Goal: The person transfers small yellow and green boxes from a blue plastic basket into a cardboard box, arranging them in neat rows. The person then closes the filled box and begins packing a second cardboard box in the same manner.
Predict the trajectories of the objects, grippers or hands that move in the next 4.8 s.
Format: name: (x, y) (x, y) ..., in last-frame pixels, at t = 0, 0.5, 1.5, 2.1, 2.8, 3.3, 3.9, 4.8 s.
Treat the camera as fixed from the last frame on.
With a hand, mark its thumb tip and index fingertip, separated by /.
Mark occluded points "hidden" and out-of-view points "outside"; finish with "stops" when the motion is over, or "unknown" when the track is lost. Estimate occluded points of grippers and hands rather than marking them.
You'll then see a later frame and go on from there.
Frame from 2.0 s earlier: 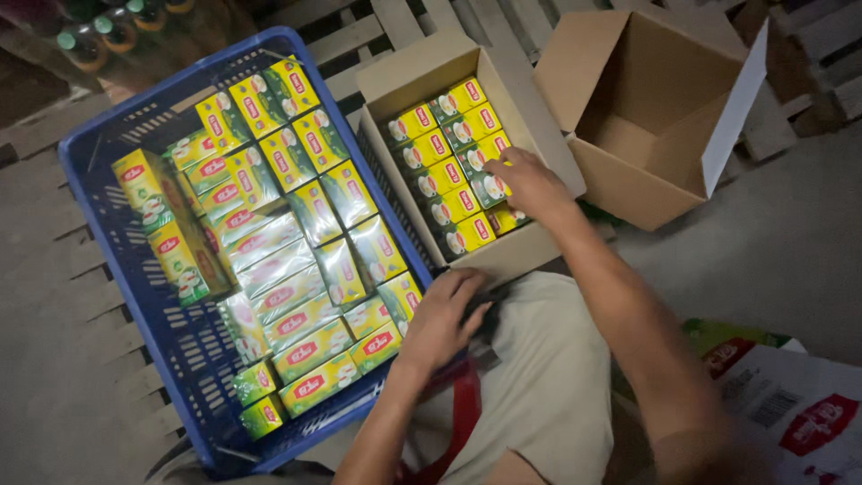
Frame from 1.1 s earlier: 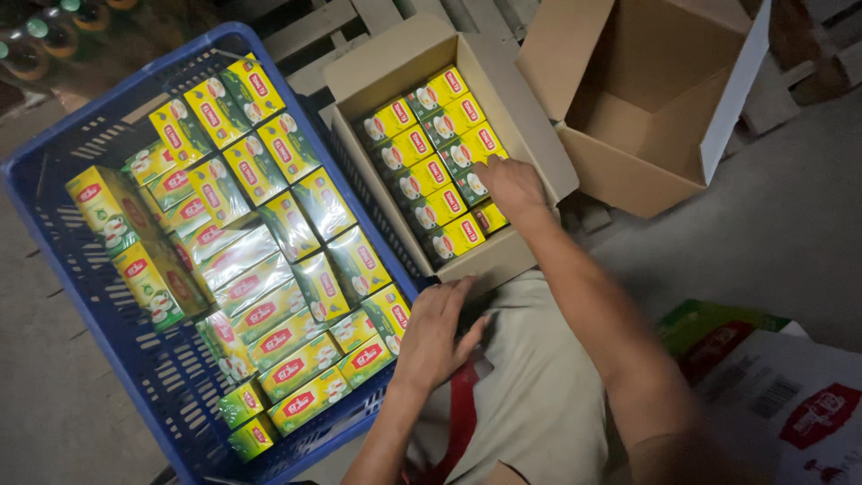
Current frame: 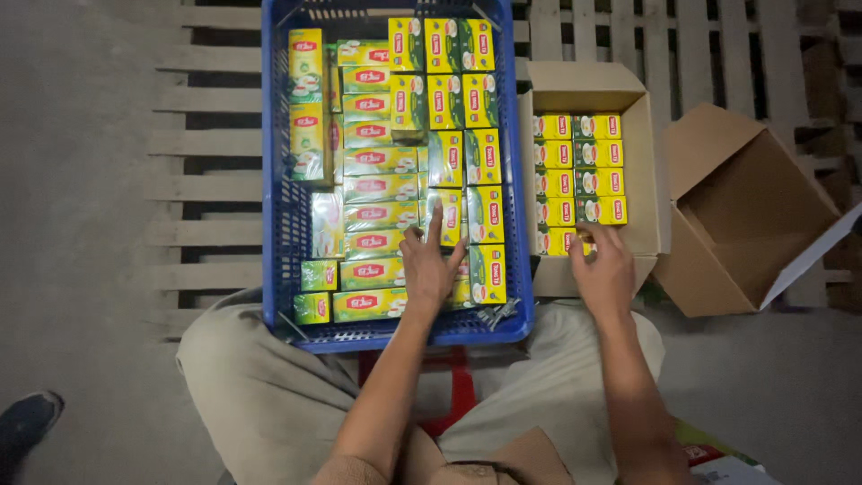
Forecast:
yellow and green tea box: (446, 216) (424, 212) (604, 212) (599, 233) (589, 239) (592, 241) (601, 238) (617, 234)
yellow and green tea box: (446, 158) (446, 158) (446, 158) (446, 158) (446, 158) (446, 158) (442, 160) (428, 170)
left hand: (464, 240)/(436, 207) (428, 233)/(384, 210) (565, 252)/(556, 209) (563, 289)/(570, 258) (561, 288)/(565, 264) (560, 294)/(555, 269) (447, 197)/(421, 168) (439, 200)/(403, 182)
right hand: (576, 238)/(578, 227) (554, 242)/(556, 240) (611, 235)/(618, 189) (614, 249)/(605, 220) (611, 225)/(601, 230) (612, 226)/(601, 235) (575, 205)/(579, 187) (559, 198)/(565, 186)

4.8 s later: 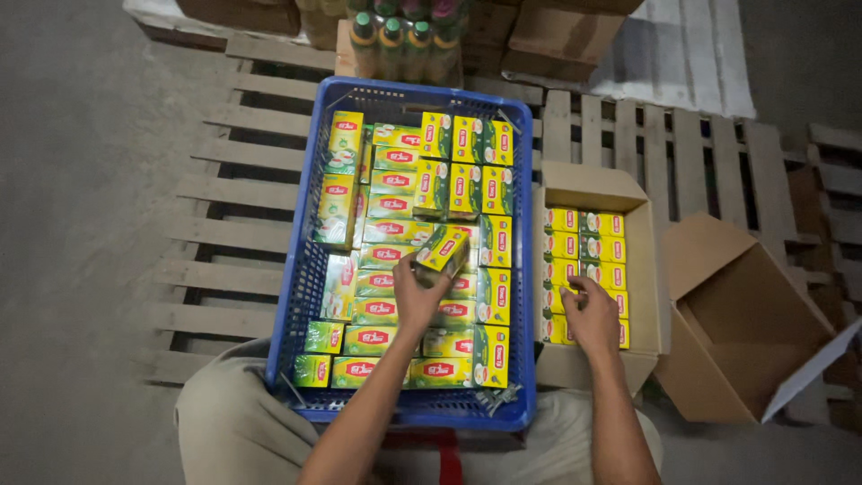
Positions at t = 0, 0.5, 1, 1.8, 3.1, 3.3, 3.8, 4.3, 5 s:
yellow and green tea box: (442, 248) (547, 296) (595, 245) (568, 210) stops
yellow and green tea box: (430, 187) (430, 187) (430, 187) (430, 187) (430, 187) (437, 187) (426, 193) (485, 195) (604, 245)
left hand: (450, 279)/(418, 257) (541, 290)/(510, 275) (573, 330)/(570, 306) (567, 349)/(559, 345) (441, 187)/(398, 186) (447, 190)/(414, 185) (440, 204)/(407, 198) (479, 230)/(463, 181) (551, 314)/(560, 276)
right hand: (564, 290)/(570, 279) (552, 340)/(581, 277) (606, 266)/(610, 229) (577, 230)/(575, 206) (556, 287)/(553, 281) (555, 285)/(554, 279) (556, 279)/(555, 275) (570, 275)/(575, 250) (606, 268)/(613, 230)

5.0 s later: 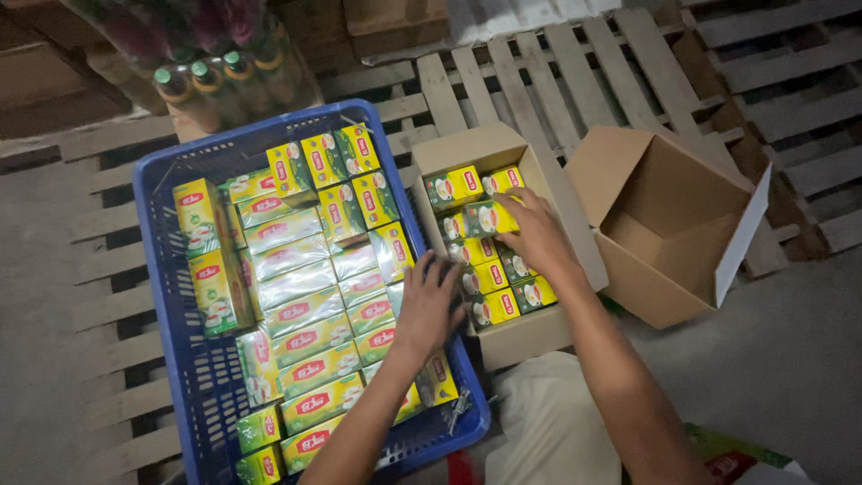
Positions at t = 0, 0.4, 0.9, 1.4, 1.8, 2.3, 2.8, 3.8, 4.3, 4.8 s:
yellow and green tea box: (490, 217) (462, 215) stops
yellow and green tea box: (290, 168) (290, 168) (290, 168) (290, 168) (290, 168) (291, 164) (293, 174) (488, 249) (477, 248) (474, 248)
left hand: (467, 309)/(461, 267) (466, 302)/(462, 275) (463, 300)/(463, 273) (431, 290)/(426, 259) (281, 202)/(258, 207) (290, 173)/(277, 179) (300, 202)/(267, 195) (487, 336)/(471, 301) (478, 331)/(471, 298) (479, 333)/(471, 299)
right hand: (501, 239)/(492, 199) (471, 228)/(453, 194) (466, 237)/(453, 198) (464, 254)/(454, 215) (461, 281)/(455, 253) (456, 262)/(451, 241) (463, 259)/(456, 238) (501, 268)/(483, 229) (485, 269)/(465, 228) (494, 272)/(474, 220)

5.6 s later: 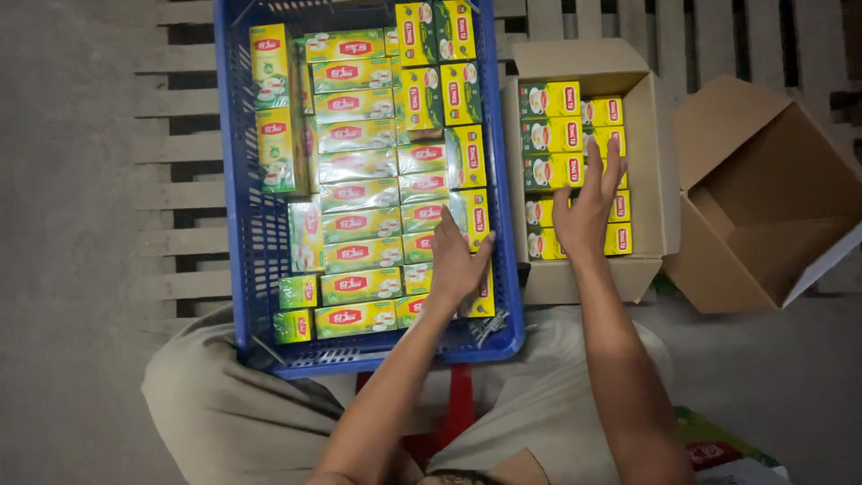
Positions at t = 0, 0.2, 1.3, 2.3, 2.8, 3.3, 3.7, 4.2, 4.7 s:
yellow and green tea box: (470, 218) (457, 218) (530, 205) (560, 205) (555, 207) (552, 207) (560, 211) stops
yellow and green tea box: (478, 292) (478, 292) (478, 292) (478, 292) (478, 292) (478, 292) (477, 286) (404, 254) (450, 248)
left hand: (488, 235)/(445, 207) (480, 237)/(424, 198) (529, 213)/(496, 165) (521, 232)/(495, 191) (524, 233)/(496, 197) (476, 229)/(465, 203) (478, 329)/(480, 256) (430, 300)/(375, 240) (440, 268)/(408, 244)
right hand: (567, 188)/(590, 138) (571, 183)/(593, 139) (535, 242)/(536, 187) (555, 222)/(557, 176) (551, 226)/(556, 179) (559, 233)/(556, 171) (586, 229)/(593, 178) (571, 220)/(580, 172) (491, 291)/(508, 206)

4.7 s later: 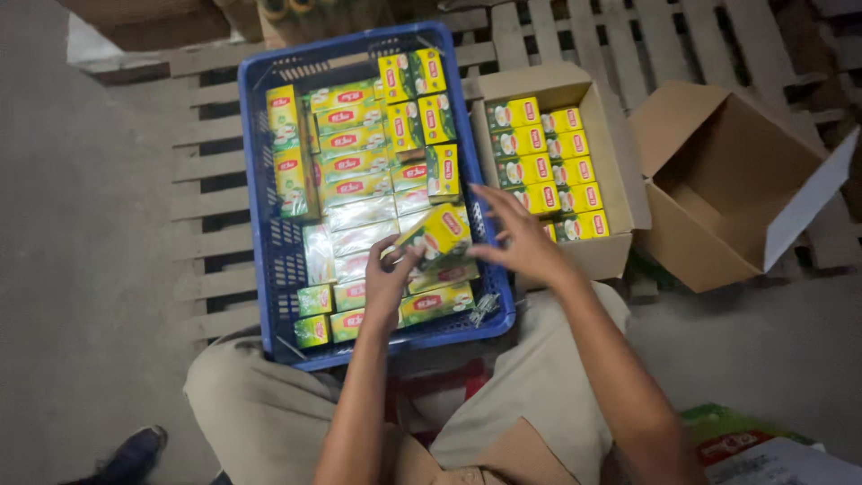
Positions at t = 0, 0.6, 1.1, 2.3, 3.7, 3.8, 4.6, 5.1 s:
yellow and green tea box: (435, 237) (579, 218) (538, 225) (536, 233) stops
yellow and green tea box: (443, 170) (443, 170) (443, 170) (443, 170) (524, 199) (548, 172) (562, 100) (561, 107)
left hand: (425, 249)/(399, 237) (515, 286)/(504, 243) (515, 280)/(503, 236) (451, 222)/(429, 200) (504, 197)/(487, 180) (509, 210)/(497, 183) (529, 240)/(534, 221) (527, 238)/(534, 222)
right hand: (465, 256)/(470, 185) (574, 241)/(574, 200) (535, 236)/(540, 188) (550, 198)/(563, 185) (544, 217)/(527, 178) (561, 195)/(553, 152) (574, 117)/(565, 84) (572, 132)/(567, 103)

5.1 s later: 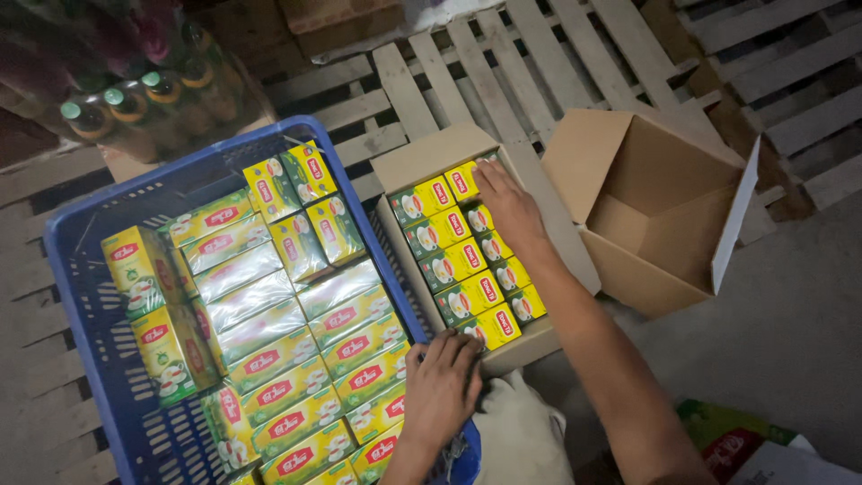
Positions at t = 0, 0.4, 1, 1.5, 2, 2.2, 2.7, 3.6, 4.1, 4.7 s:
yellow and green tea box: (299, 247) (299, 247) (299, 247) (283, 263) (341, 274) (418, 270) (492, 214) (482, 210) stops
left hand: (480, 365)/(482, 342) (469, 367)/(472, 348) (301, 260)/(258, 267) (313, 269)/(278, 280) (368, 308)/(310, 271) (437, 323)/(397, 274) (475, 337)/(458, 290) (470, 323)/(459, 295) (433, 325)/(437, 304) (313, 229)/(310, 223)
right hand: (492, 199)/(478, 171) (497, 207)/(475, 182) (477, 253)/(459, 246) (463, 255)/(447, 250) (413, 275)/(403, 259) (420, 270)/(427, 265) (485, 243)/(493, 188) (498, 222)/(480, 189) (504, 219)/(486, 195) (506, 258)/(498, 234)

